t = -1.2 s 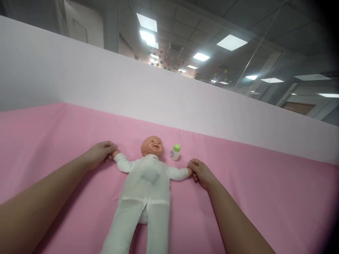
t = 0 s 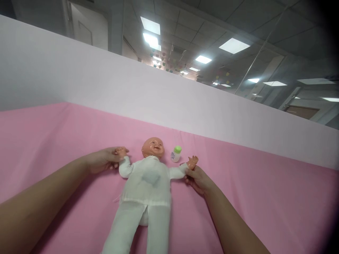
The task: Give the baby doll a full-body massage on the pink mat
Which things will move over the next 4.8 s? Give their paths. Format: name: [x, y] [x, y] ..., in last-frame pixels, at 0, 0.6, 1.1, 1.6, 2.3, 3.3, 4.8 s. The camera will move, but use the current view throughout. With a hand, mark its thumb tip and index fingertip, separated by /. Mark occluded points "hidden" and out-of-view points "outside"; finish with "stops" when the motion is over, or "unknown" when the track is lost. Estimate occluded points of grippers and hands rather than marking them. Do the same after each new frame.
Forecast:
baby doll in white outfit: [148, 188] [147, 188] [147, 189] [146, 186] [150, 181] stops
left hand: [124, 156]/[127, 152] [128, 156]/[128, 150] [129, 179]/[136, 171] [124, 151]/[118, 155] [132, 157]/[133, 151] [125, 149]/[120, 148] [135, 164]/[139, 157]
right hand: [186, 166]/[184, 165] [179, 169]/[183, 156] [171, 183]/[165, 174] [184, 165]/[185, 160] [182, 168]/[186, 159] [186, 161]/[189, 157] [177, 171]/[181, 161]

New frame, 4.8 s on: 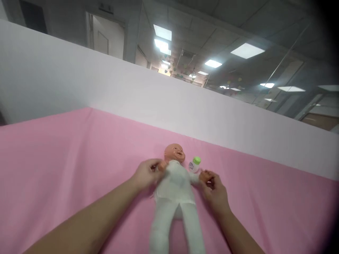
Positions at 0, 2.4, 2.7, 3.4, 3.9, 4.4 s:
left hand: [162, 173]/[165, 166] [162, 166]/[161, 162] [164, 184]/[172, 175] [150, 156]/[146, 156] [169, 187]/[173, 177] [143, 153]/[137, 149]
right hand: [200, 182]/[203, 173] [204, 177]/[205, 169] [191, 192]/[183, 184] [208, 173]/[210, 170] [192, 192]/[187, 182] [211, 172]/[214, 170]

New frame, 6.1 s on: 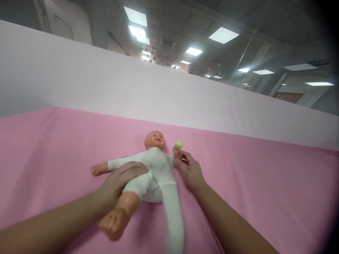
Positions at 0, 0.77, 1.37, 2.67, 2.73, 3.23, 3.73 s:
baby doll in white outfit: [158, 174] [160, 185] stops
right hand: [178, 160]/[178, 150] [179, 161]/[181, 152] [180, 159]/[182, 148] [184, 157]/[187, 145] [189, 154]/[194, 145] [182, 157]/[186, 146] [171, 166]/[169, 152]

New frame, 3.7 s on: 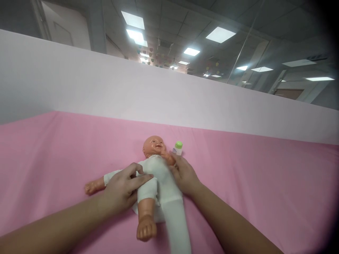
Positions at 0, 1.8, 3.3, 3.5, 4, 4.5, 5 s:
baby doll in white outfit: [159, 183] [160, 185] [160, 184] [160, 184] [159, 186] [157, 186] [153, 181]
left hand: [142, 182]/[154, 177] [147, 230]/[164, 225] unknown
right hand: [171, 166]/[170, 152] [190, 156]/[196, 153] [173, 165]/[170, 157] [169, 170]/[163, 162] [191, 155]/[196, 150] [177, 165]/[176, 159] [162, 170]/[157, 169]

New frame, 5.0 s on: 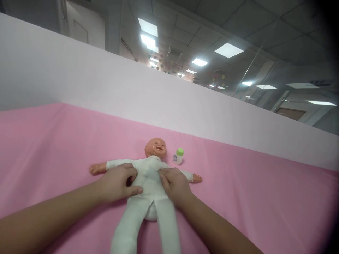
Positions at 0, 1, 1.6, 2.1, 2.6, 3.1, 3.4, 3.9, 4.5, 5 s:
baby doll in white outfit: [151, 186] [150, 179] [151, 179] [151, 178] stops
left hand: [141, 189]/[130, 184] [131, 180]/[124, 154] [133, 182]/[143, 156] [134, 180]/[133, 156] [136, 180]/[134, 153] [136, 180]/[145, 158] [136, 180]/[137, 154] [135, 178]/[133, 157] [135, 180]/[148, 162] [138, 179]/[136, 159]
right hand: [162, 175]/[157, 173] outside [163, 184]/[158, 173] [151, 222]/[153, 217] outside/[133, 248] [167, 179]/[163, 170] [163, 200]/[160, 192] [135, 249]/[142, 248] [163, 178]/[162, 168] [143, 243]/[147, 241]

